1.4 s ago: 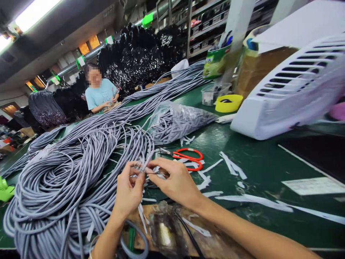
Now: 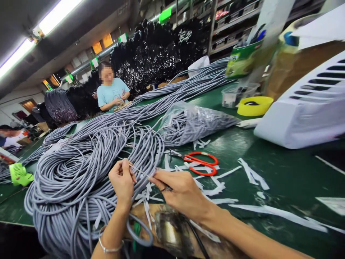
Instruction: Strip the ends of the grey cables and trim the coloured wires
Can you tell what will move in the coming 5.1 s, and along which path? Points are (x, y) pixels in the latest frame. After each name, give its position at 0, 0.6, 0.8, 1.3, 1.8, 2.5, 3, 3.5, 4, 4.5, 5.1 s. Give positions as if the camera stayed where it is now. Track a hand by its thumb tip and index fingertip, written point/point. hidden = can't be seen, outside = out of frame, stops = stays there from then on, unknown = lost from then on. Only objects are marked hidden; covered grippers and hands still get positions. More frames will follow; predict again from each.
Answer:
grey cable: (127, 166) (147, 178) (137, 171) (144, 174) (145, 176) (138, 167) (144, 175) (144, 174) (153, 176) (153, 176) (145, 172)
thin metal blade: (166, 189) (174, 179) (171, 182) (169, 180) (172, 178) (199, 163) (176, 179) (180, 179) (184, 179) (180, 177) hidden
left hand: (129, 156)/(131, 167) (148, 164)/(157, 170) (139, 159)/(144, 170) (152, 170)/(154, 172) (159, 181)/(150, 162) (147, 165)/(148, 167) (157, 175)/(156, 172) (154, 171)/(153, 182) (156, 176)/(164, 176) (156, 178)/(165, 177) (150, 169)/(152, 170)
right hand: (152, 176)/(156, 187) (155, 168)/(158, 182) (152, 173)/(154, 185) (153, 173)/(152, 181) (156, 170)/(153, 178) (183, 153)/(178, 156) (159, 167)/(157, 173) (174, 153)/(172, 156) (161, 169)/(169, 183) (157, 168)/(177, 182) (153, 171)/(153, 175)

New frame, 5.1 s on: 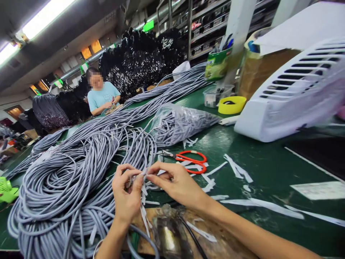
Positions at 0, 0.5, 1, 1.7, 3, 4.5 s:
grey cable: (138, 178) (135, 177) (137, 179) (138, 178) (146, 180) (146, 182)
left hand: (143, 175)/(145, 176) (139, 173)/(143, 174) (141, 175)/(146, 176) (141, 174)/(147, 181) (148, 179)/(153, 182) (147, 180)/(151, 182)
right hand: (146, 176)/(146, 181) (154, 167)/(153, 167) (154, 169)/(153, 174) (154, 170)/(155, 174) (158, 169)/(151, 171) (154, 174)/(157, 184)

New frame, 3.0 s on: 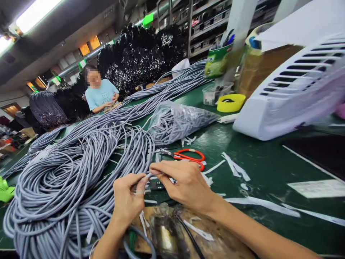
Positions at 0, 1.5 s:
right hand: (156, 168)/(149, 170) (151, 173)/(154, 183)

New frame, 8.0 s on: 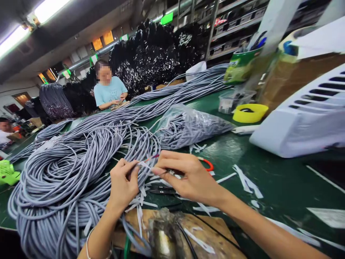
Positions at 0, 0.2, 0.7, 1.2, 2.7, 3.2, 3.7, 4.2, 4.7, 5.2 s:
grey cable: (135, 166) (143, 173) (123, 160) (130, 162) (142, 178) (154, 182) (131, 181) (136, 181) stops
black thread snips: (163, 191) (163, 191) (163, 191) hidden (168, 165) (164, 171) (165, 173) (165, 178) (164, 179) (167, 186)
left hand: (137, 167)/(142, 164) (144, 172)/(152, 170) (126, 158)/(125, 149) (133, 162)/(133, 154) (144, 177)/(143, 193) (150, 190)/(154, 205) (138, 194)/(135, 201) (144, 191)/(141, 202) (136, 189)/(137, 202) (141, 177)/(144, 159)
right hand: (155, 165)/(163, 179) (163, 149)/(168, 161) (162, 167)/(166, 173) (163, 181)/(161, 188) (149, 164)/(150, 171) (160, 165)/(155, 173) (146, 170)/(153, 184) (144, 174)/(147, 186) (144, 173)/(146, 187) (155, 176)/(145, 175)

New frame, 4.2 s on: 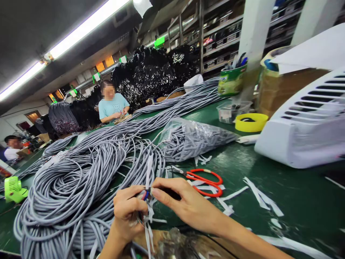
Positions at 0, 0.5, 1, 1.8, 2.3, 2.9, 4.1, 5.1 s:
grey cable: (141, 196) (141, 196) (141, 199) (140, 192) (135, 192) (131, 188) (127, 184) (131, 188)
red-handled scissors: (198, 181) (198, 181) (198, 181) (198, 181) (198, 181) (198, 181) (170, 171) (164, 189)
black thread snips: (169, 193) (168, 193) (172, 201) (174, 187) (170, 184) (168, 181) (174, 201) (174, 201)
left hand: (148, 207)/(147, 219) (142, 205)/(142, 219) (146, 192)/(147, 173) (137, 178)/(145, 185) (145, 180)/(147, 187) (144, 181)/(138, 184) (135, 177)/(127, 176) (140, 180)/(135, 174)
right hand: (148, 188)/(153, 201) (148, 188)/(151, 202) (159, 191)/(149, 190) (160, 181)/(166, 195) (156, 186)/(160, 193) (154, 184)/(159, 193) (169, 173)/(163, 169) (157, 184)/(160, 190)

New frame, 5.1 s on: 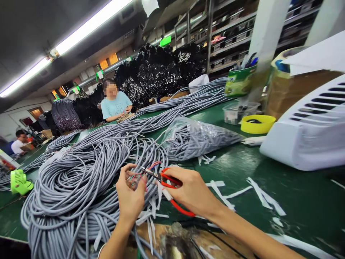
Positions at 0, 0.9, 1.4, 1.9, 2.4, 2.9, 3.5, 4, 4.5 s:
grey cable: (134, 183) (134, 185) outside outside outside hidden hidden hidden hidden
grey cable: hidden hidden hidden hidden (126, 204) (57, 208) (127, 189) (159, 183) (155, 184)
red-handled scissors: (168, 184) (177, 188) (202, 179) (208, 179) stops
thin metal blade: hidden hidden hidden hidden hidden hidden (180, 170) (186, 169) (187, 172)
left hand: (145, 176)/(139, 170) (143, 177)/(144, 177) unknown
right hand: (161, 180)/(164, 185) (162, 174)/(178, 191) (201, 175)/(199, 171) (180, 188)/(172, 190) (176, 188)/(174, 182) (180, 178)/(181, 176) (177, 171)/(176, 176) (161, 168)/(168, 182) (163, 166)/(165, 173)

